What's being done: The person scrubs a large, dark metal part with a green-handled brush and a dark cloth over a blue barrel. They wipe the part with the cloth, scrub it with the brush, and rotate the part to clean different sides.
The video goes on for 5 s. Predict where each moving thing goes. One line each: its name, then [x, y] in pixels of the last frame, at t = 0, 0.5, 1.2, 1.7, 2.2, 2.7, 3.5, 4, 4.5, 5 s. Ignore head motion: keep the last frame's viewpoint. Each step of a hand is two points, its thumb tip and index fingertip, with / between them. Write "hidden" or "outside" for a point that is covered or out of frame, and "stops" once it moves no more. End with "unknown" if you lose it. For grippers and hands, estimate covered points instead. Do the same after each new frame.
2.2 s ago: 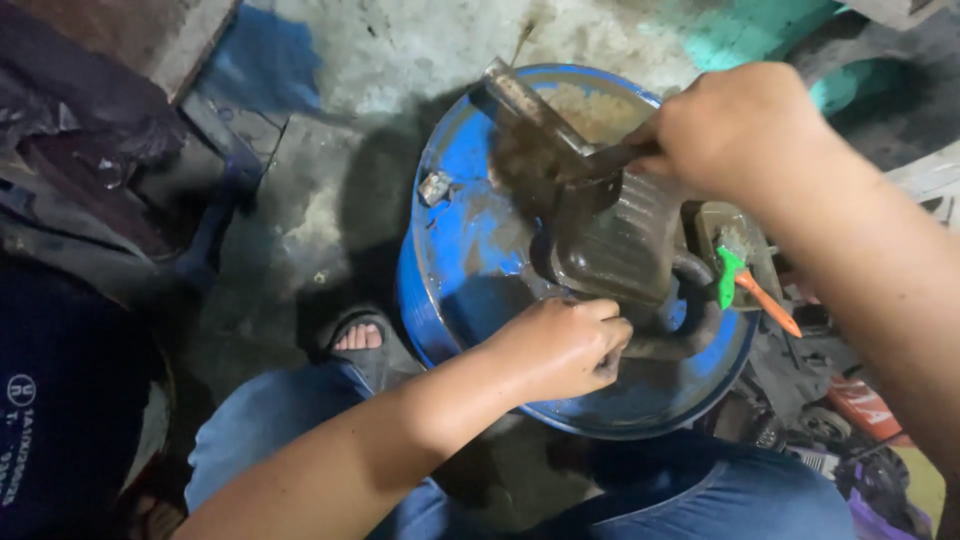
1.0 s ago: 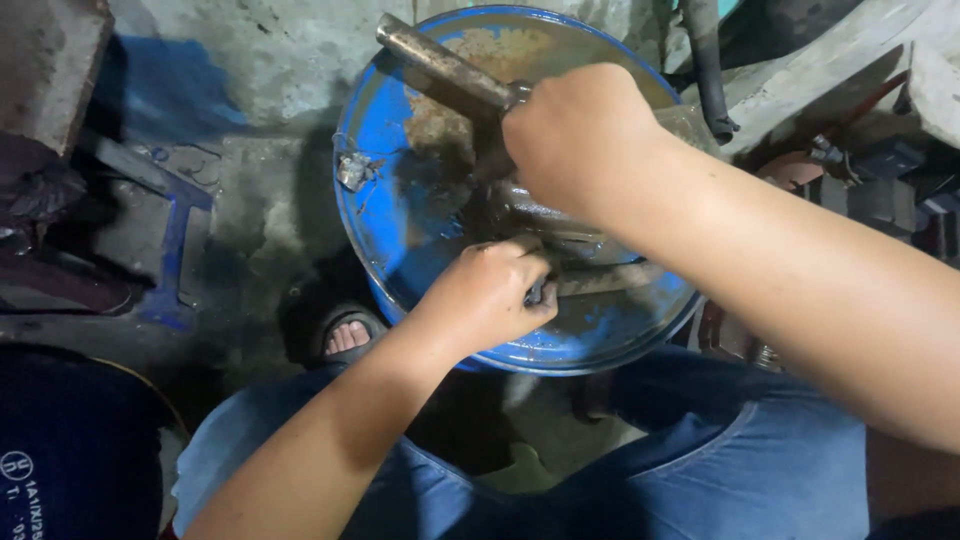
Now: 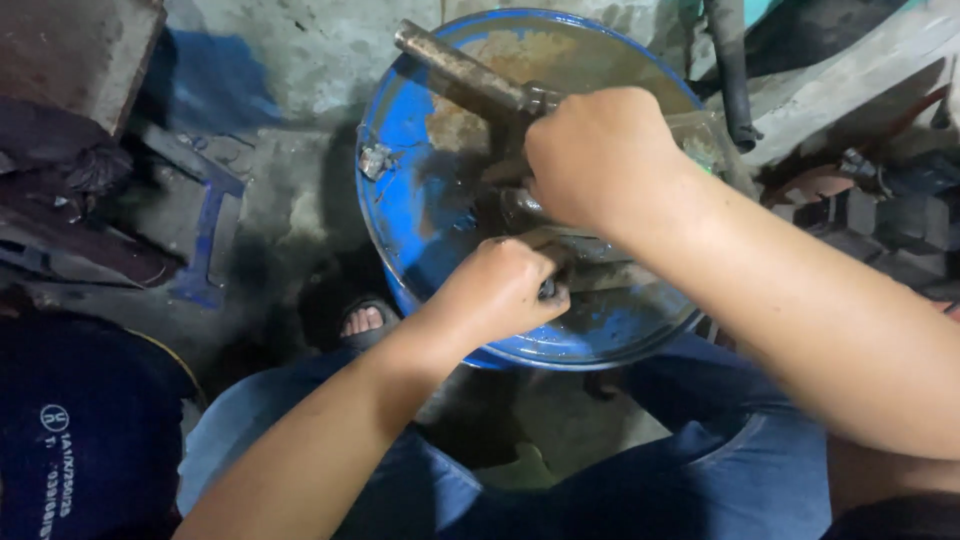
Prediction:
rusty metal muffler with pipes: [562, 228] [583, 167] [578, 162] stops
wooden-handled wire brush: hidden [689, 146] [634, 157] [642, 150] [641, 172] [655, 181] [645, 144] [652, 176] [653, 173] [648, 148]
left hand: [562, 291]/[534, 288] [561, 311]/[550, 278] [563, 298]/[550, 289] [564, 295]/[555, 291] [569, 293]/[557, 292] [565, 290]/[552, 292] [563, 295]/[547, 295] [561, 293]/[541, 297] stops
right hand: [535, 175]/[564, 175] [703, 200]/[706, 178] [638, 191]/[639, 166] [642, 190]/[644, 167] [647, 217]/[647, 186] [663, 239]/[658, 200] [652, 185]/[653, 157] [657, 230]/[656, 192] [660, 229]/[657, 189] [653, 187]/[657, 162]

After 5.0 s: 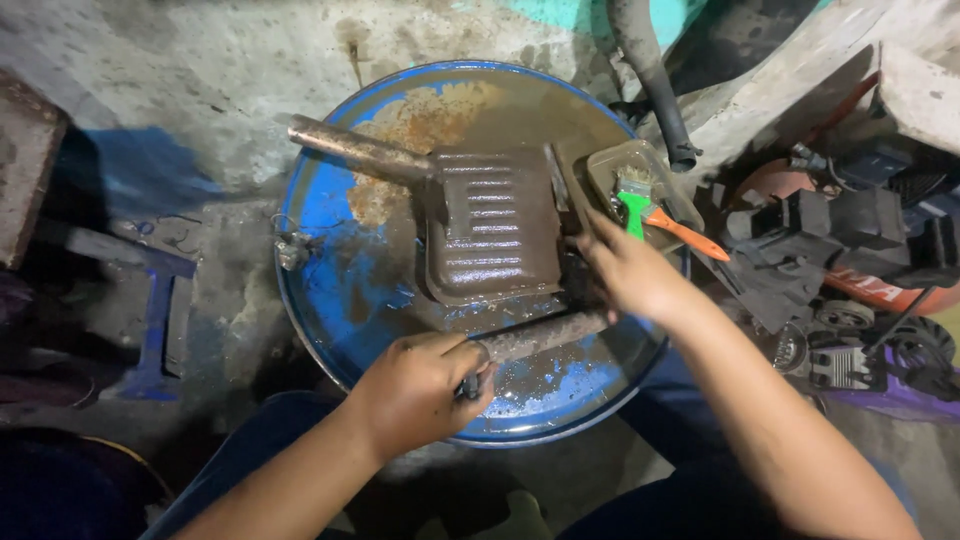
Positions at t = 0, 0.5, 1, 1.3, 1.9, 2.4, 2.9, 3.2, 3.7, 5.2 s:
wooden-handled wire brush: [571, 198] [562, 184] [566, 208] [563, 214] [567, 201] [557, 169] [560, 187] [567, 220] [555, 185] [547, 223]
right hand: [580, 240]/[586, 208] [573, 217]/[576, 186] [580, 250]/[578, 215] [567, 271]/[564, 232] [583, 246]/[583, 213] [567, 208]/[568, 177] [564, 231]/[565, 200] [573, 285]/[577, 246] [552, 242]/[561, 199] [553, 315]/[558, 254]

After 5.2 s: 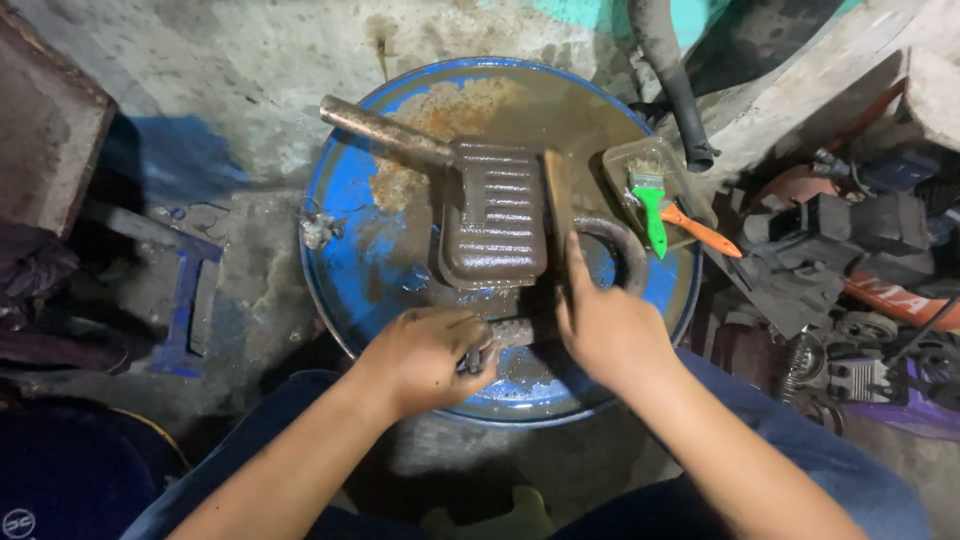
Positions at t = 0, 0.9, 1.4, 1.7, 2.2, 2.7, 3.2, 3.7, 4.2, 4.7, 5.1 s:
wooden-handled wire brush: [559, 210] [584, 173] [586, 184] [596, 209] [591, 209] [583, 191] [573, 170] [588, 198] [588, 233] [589, 220] [579, 182]
right hand: [562, 299]/[569, 241] [580, 216]/[581, 185] [592, 217]/[593, 196] [602, 255]/[601, 234] [594, 261]/[599, 234] [582, 239]/[596, 206] [573, 216]/[584, 180] [595, 242]/[594, 211] [595, 294]/[602, 247] [592, 281]/[600, 232] [582, 227]/[589, 188]

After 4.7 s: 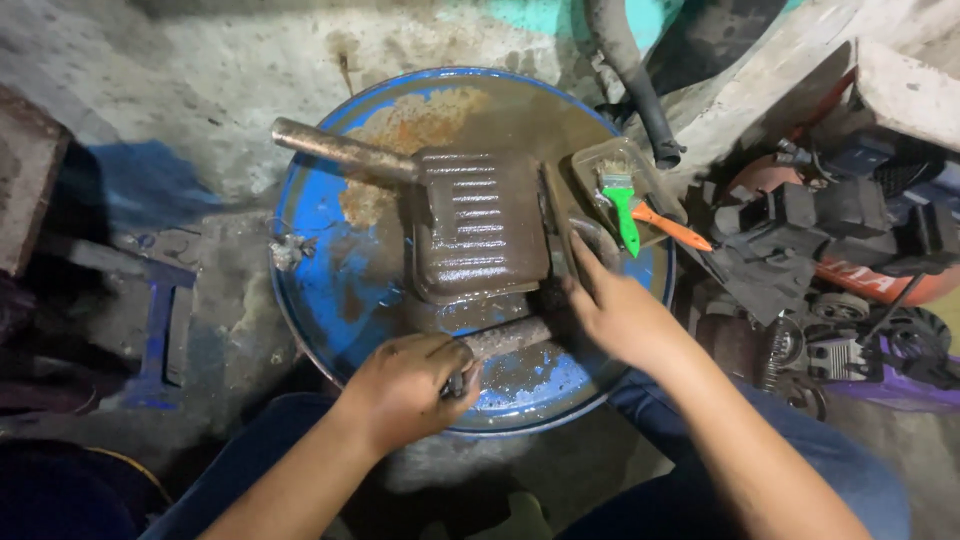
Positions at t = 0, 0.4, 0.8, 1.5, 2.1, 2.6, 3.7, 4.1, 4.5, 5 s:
wooden-handled wire brush: [559, 222] [547, 185] [553, 214] [551, 192] [570, 302] [567, 302] [571, 305] [571, 309] [573, 314] [567, 302]
left hand: [472, 366]/[466, 366] [471, 372]/[460, 371] [472, 368]/[458, 377] [471, 372]/[462, 376] [467, 370]/[458, 371] [463, 374]/[455, 374] [463, 379]/[456, 357] [461, 381]/[447, 361] stops
right hand: [566, 283]/[572, 233] [553, 229]/[558, 190] [564, 259]/[571, 226] [569, 232]/[565, 204] [589, 380]/[585, 334] [572, 369]/[578, 326] [569, 374]/[572, 325] [576, 378]/[579, 327] [576, 377]/[578, 328] [564, 357]/[570, 320]

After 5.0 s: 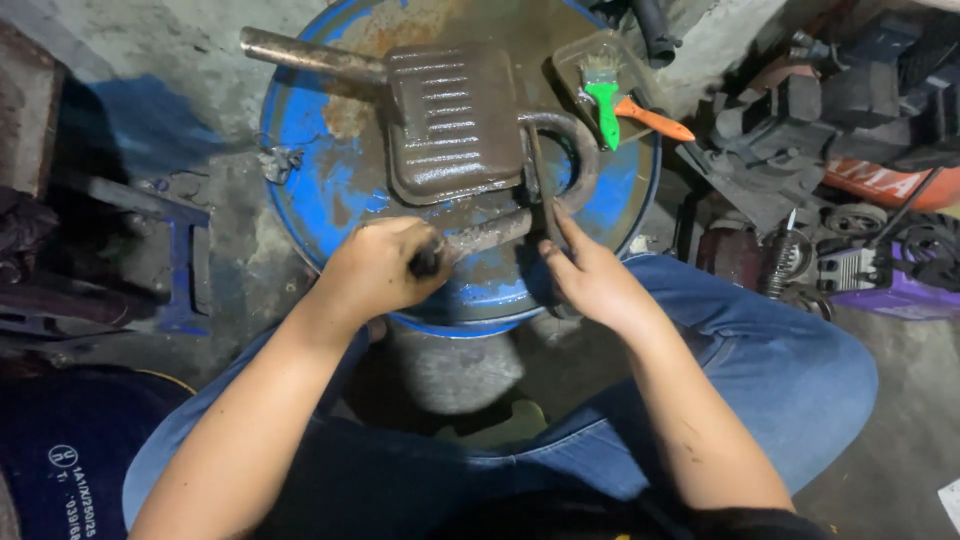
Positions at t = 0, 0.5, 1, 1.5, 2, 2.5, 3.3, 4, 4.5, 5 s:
rusty metal muffler with pipes: [453, 126] [453, 126] [455, 123] [461, 125] [454, 123] [454, 123] [456, 107] [452, 112] [455, 114] [457, 106]
wooden-handled wire brush: [542, 189] [540, 191] [545, 199] [554, 204] [545, 194] [557, 203] [529, 48] [531, 42] outside [617, 54]
left hand: [444, 267]/[429, 254] [441, 269]/[425, 255] [440, 269]/[421, 255] [442, 263]/[419, 255] [438, 270]/[421, 254] [441, 268]/[422, 247] [416, 73]/[416, 69] [409, 77]/[398, 43] [404, 82]/[392, 47] [398, 77]/[388, 37]
right hand: [536, 238]/[549, 211] [530, 246]/[541, 209] [535, 259]/[542, 222] [550, 258]/[553, 223] [547, 248]/[554, 219] [558, 251]/[560, 225] [564, 96]/[553, 81] [561, 58]/[556, 57] [638, 35]/[633, 22] [657, 92]/[655, 72]

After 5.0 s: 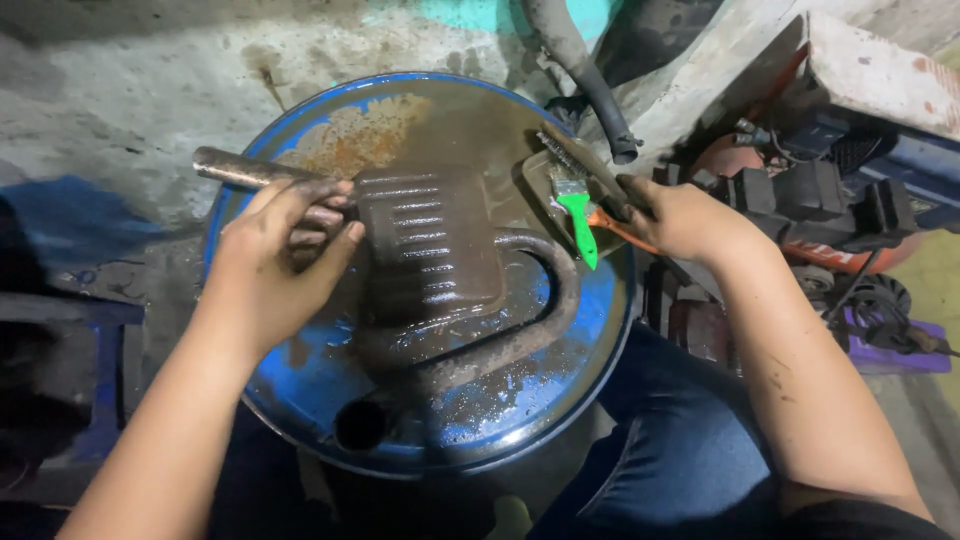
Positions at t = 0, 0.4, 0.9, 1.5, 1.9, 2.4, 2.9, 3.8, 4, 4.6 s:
wooden-handled wire brush: [585, 168] [579, 162] [573, 146] hidden hidden hidden hidden hidden hidden hidden
green-handled paintbrush: [576, 210] [576, 210] [580, 193] [615, 155] [620, 157] [614, 156] [612, 159] [622, 147] [592, 165] [543, 186]
left hand: [360, 232]/[347, 193] [374, 316]/[377, 275] [357, 307]/[366, 271] [373, 315]/[384, 279] [381, 317]/[393, 288] [413, 380]/[423, 334] [460, 444]/[458, 393] [439, 420]/[446, 351] [444, 428]/[433, 381] [402, 455]/[411, 406]
right hand: [628, 208]/[623, 183] [606, 270]/[593, 207] [590, 212]/[578, 191] [620, 149]/[614, 150] [622, 147]/[615, 150] [616, 148]/[608, 147] [604, 160]/[597, 154] [620, 143]/[611, 141] [591, 158]/[577, 161] [544, 177]/[537, 179]

